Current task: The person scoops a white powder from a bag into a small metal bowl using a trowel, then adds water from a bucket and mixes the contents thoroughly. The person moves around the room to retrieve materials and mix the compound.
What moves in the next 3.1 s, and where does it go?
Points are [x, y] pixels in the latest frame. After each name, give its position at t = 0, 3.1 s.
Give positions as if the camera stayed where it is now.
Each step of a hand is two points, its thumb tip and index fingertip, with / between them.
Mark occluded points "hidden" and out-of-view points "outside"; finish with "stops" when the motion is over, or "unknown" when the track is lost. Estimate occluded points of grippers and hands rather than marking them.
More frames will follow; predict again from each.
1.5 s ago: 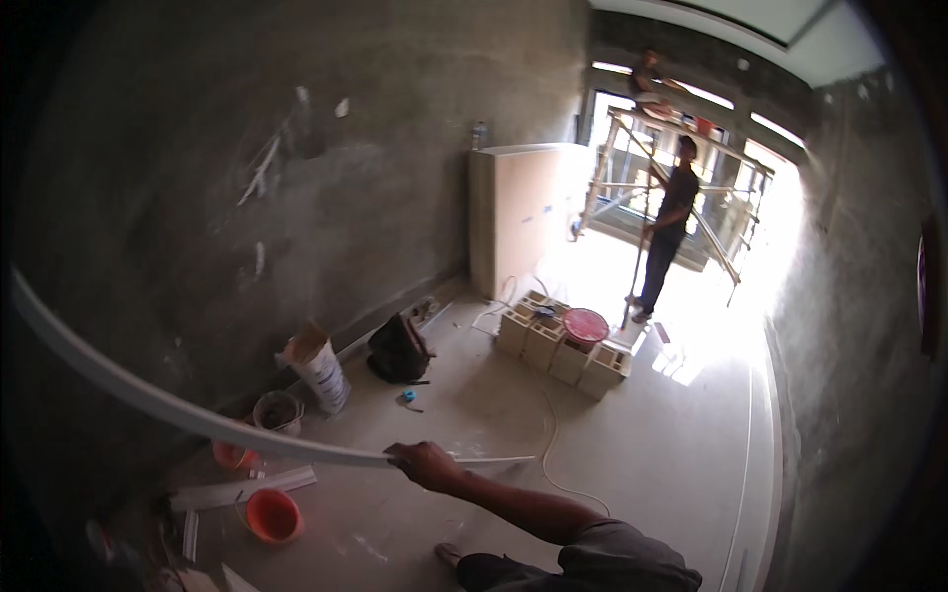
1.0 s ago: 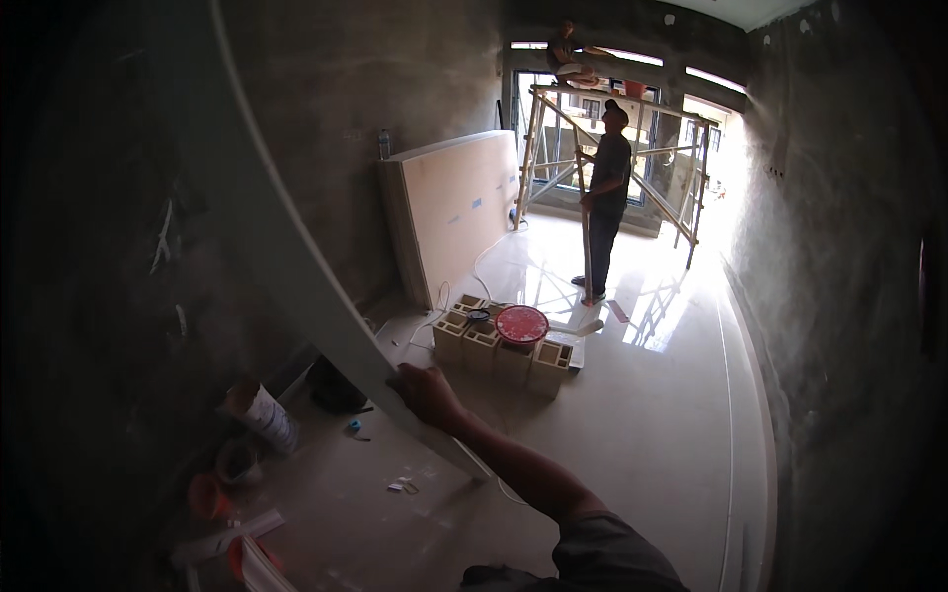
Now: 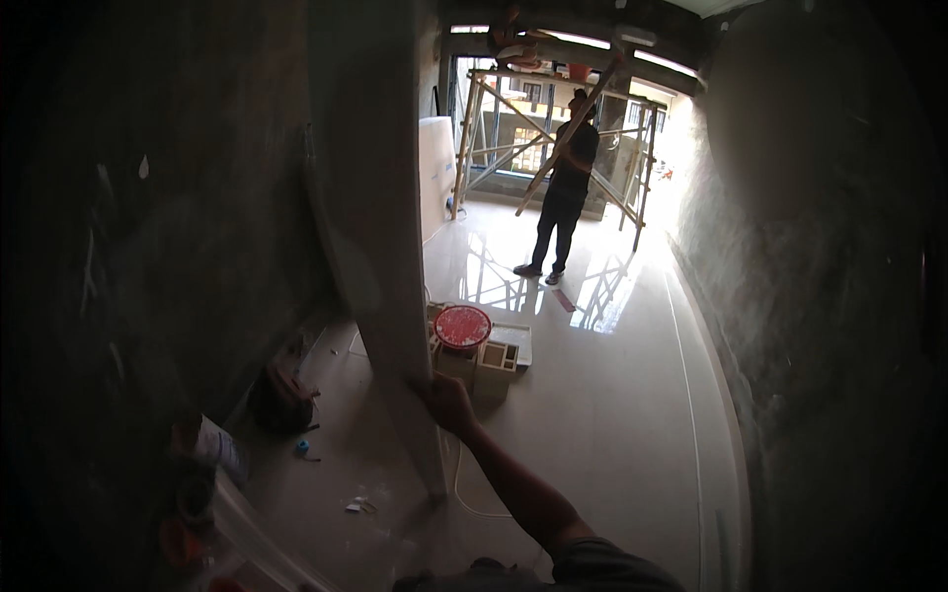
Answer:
shorter white cornice strip: [259, 540] [569, 165]
left hand: [302, 591]/outside [574, 171]/[571, 176]
right hand: [417, 383]/[415, 373] [671, 162]/[674, 163]

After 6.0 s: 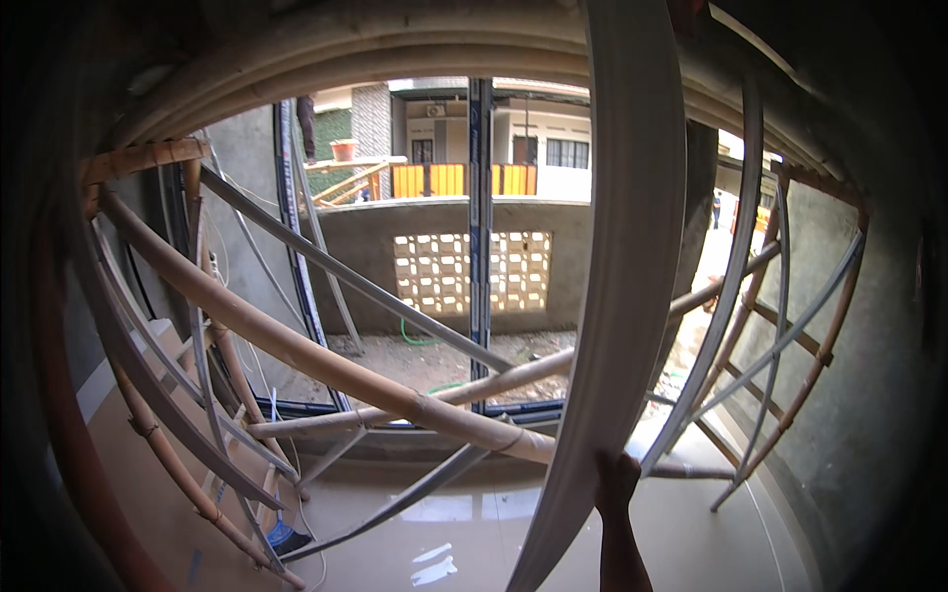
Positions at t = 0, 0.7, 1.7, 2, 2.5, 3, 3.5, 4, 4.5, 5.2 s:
long white cornice strip: [630, 281] [611, 217] hidden hidden hidden hidden hidden hidden hidden hidden
shorter white cornice strip: [118, 333] [46, 290] hidden hidden hidden hidden hidden hidden hidden hidden
left hand: [59, 194]/[71, 191] [51, 313]/[33, 294] outside unknown
right hand: [600, 450]/[602, 459] [592, 467]/[592, 470] [532, 519]/[533, 502] outside unknown

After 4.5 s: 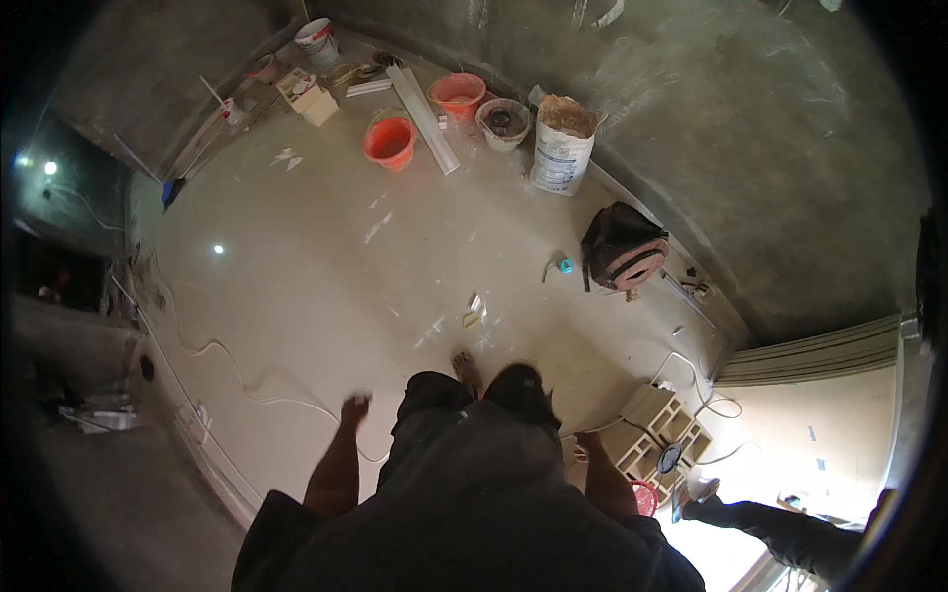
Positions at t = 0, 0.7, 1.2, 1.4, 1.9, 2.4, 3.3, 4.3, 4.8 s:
left hand: [373, 392]/[368, 396] [433, 133]/[429, 136] [467, 125]/[465, 129] [473, 147]/[471, 151] [475, 149]/[474, 153] [471, 148]/[470, 152] [484, 111]/[481, 115] [480, 120]/[477, 126] [493, 99]/[495, 104]
right hand: [577, 430]/[576, 432] [530, 129]/[530, 131] [515, 128]/[523, 138] [514, 136]/[524, 143] [512, 124]/[526, 123] [511, 121]/[519, 123] [519, 116]/[524, 119] [516, 118]/[520, 123] [515, 113]/[517, 116]

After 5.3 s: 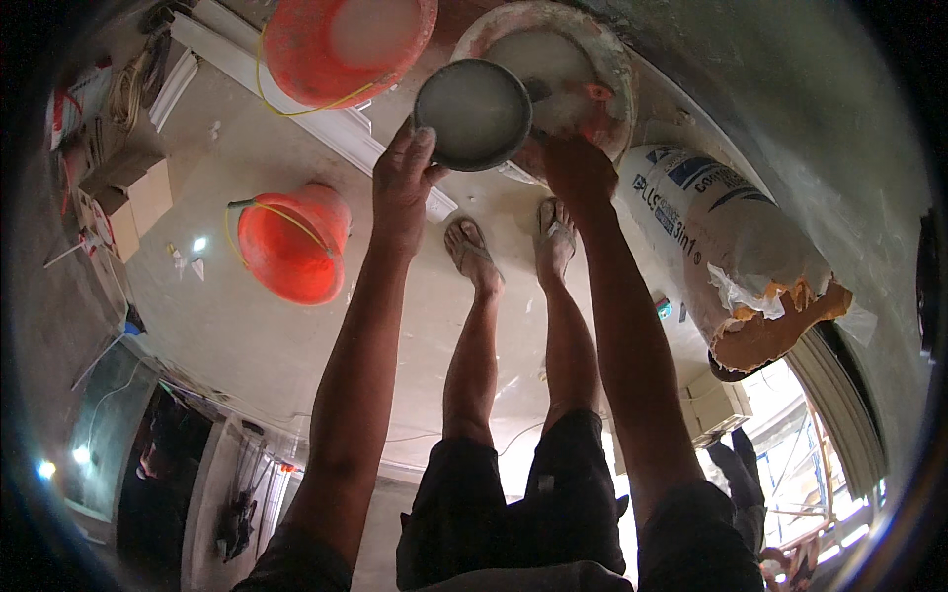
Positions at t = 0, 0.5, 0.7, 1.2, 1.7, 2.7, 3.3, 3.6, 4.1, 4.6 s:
small metal bowl: [472, 114] [533, 72] [528, 70] [521, 65] [528, 57] [484, 106] [520, 235] [549, 278] [609, 326] [656, 340]
narrow trowel with dark handle: [539, 136] [576, 154] [578, 156] [580, 148] [590, 162] [613, 270] [786, 309] [743, 288] [733, 292] [786, 320]
left hand: [429, 128]/[439, 110] [512, 84]/[499, 71] [516, 71]/[495, 70] [504, 58]/[489, 61] [508, 64]/[509, 65] [448, 145]/[470, 116] [501, 295]/[501, 244] [527, 328]/[527, 283] [591, 365]/[587, 320] [645, 378]/[624, 315]
right hand: [545, 153]/[552, 139] [581, 183]/[582, 177] [588, 183]/[585, 178] [591, 172]/[590, 169] [602, 200]/[600, 195] [611, 309]/[606, 297] [790, 307]/[793, 291] [751, 283]/[748, 278] [743, 291]/[733, 274] [791, 329]/[799, 303]

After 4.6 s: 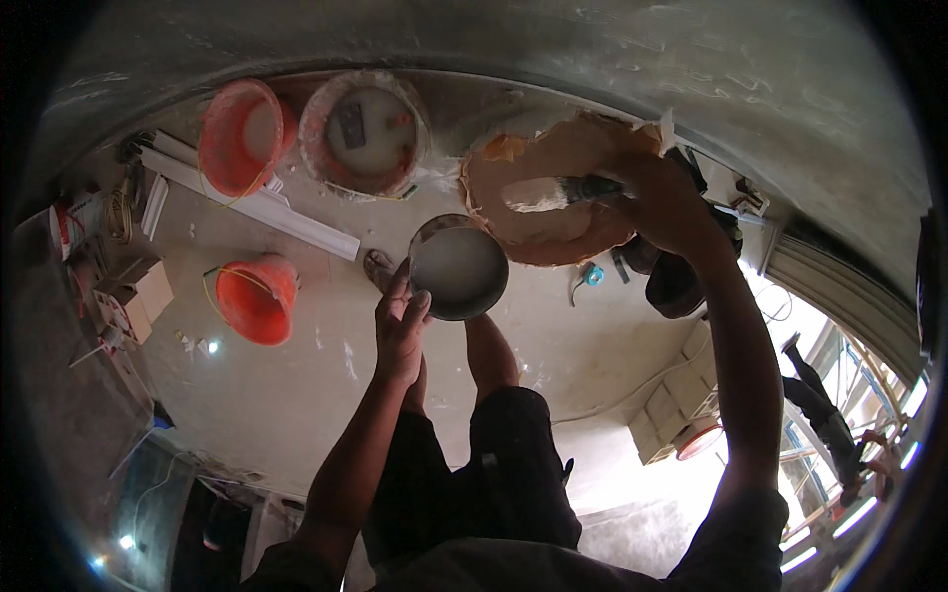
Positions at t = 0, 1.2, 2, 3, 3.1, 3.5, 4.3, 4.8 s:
small metal bowl: [456, 268] [460, 251] [434, 258] [513, 229] [503, 234] [456, 258] [454, 261] [473, 254]
narrow trowel with dark handle: [575, 189] [585, 201] [528, 196] [568, 235] [595, 231] [552, 174] [540, 194] [575, 250]
left hand: [425, 292]/[416, 256] [418, 276]/[417, 235] [390, 285]/[395, 250] [472, 246]/[473, 214] [459, 249]/[459, 219] [414, 281]/[414, 242] [411, 284]/[413, 246] [432, 276]/[430, 239]
right hand: [611, 200]/[603, 170] [609, 223]/[617, 203] [541, 193]/[543, 183] [613, 258]/[624, 246] [626, 253]/[641, 240] [562, 184]/[567, 180] [556, 202]/[560, 186] [609, 282]/[624, 255]

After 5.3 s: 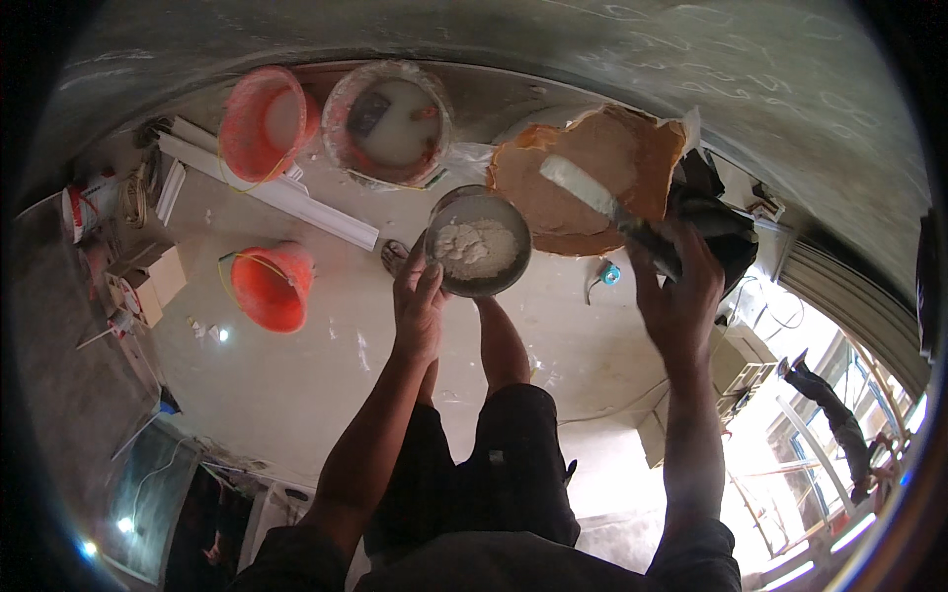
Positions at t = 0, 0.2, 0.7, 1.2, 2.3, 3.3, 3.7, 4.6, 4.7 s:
small metal bowl: [477, 243] [459, 247] [459, 244] [460, 245] [481, 237] [456, 256] [483, 253] outside outside
narrow trowel with dark handle: [615, 212] [612, 199] [567, 213] [545, 200] [581, 260] [553, 193] [653, 240] hidden hidden
left hand: [436, 264]/[435, 228] [413, 268]/[423, 237] [415, 268]/[418, 236] [415, 267]/[421, 235] [436, 257]/[440, 227] [411, 277]/[415, 242] [433, 274]/[438, 242] outside/[448, 587] outside
right hand: [635, 248]/[649, 230] [629, 218]/[639, 204] [577, 220]/[584, 209] [556, 207]/[564, 198] [601, 277]/[620, 267] [563, 200]/[571, 185] [662, 267]/[677, 243] unknown

